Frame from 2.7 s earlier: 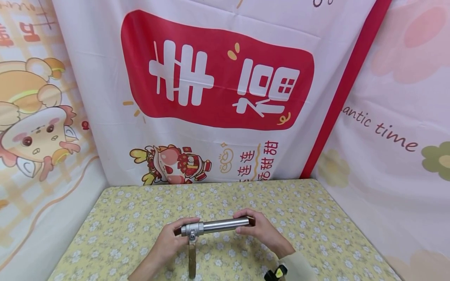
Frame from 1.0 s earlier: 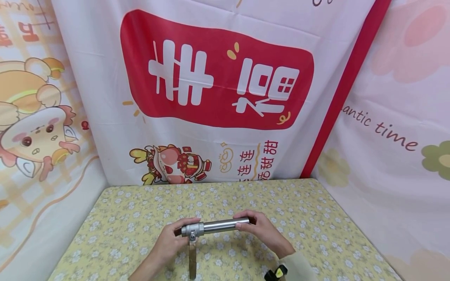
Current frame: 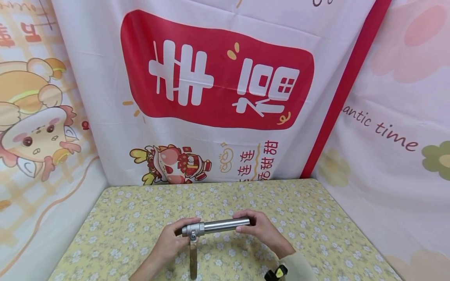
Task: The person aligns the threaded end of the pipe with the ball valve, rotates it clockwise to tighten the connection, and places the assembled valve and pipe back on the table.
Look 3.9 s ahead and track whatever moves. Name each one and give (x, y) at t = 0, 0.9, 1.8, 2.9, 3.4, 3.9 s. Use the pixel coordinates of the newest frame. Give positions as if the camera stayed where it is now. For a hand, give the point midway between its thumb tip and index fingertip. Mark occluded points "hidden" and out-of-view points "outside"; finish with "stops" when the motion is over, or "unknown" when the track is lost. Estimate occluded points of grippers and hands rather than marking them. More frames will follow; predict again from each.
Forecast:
metal ball valve with lever handle: (193, 233) (193, 232) (209, 220) (231, 198) stops
silver steel pipe: (227, 225) (227, 226) (236, 213) (250, 193) stops
left hand: (195, 227) (195, 228) (210, 216) (229, 195) stops
right hand: (230, 222) (230, 225) (242, 213) (256, 193) stops

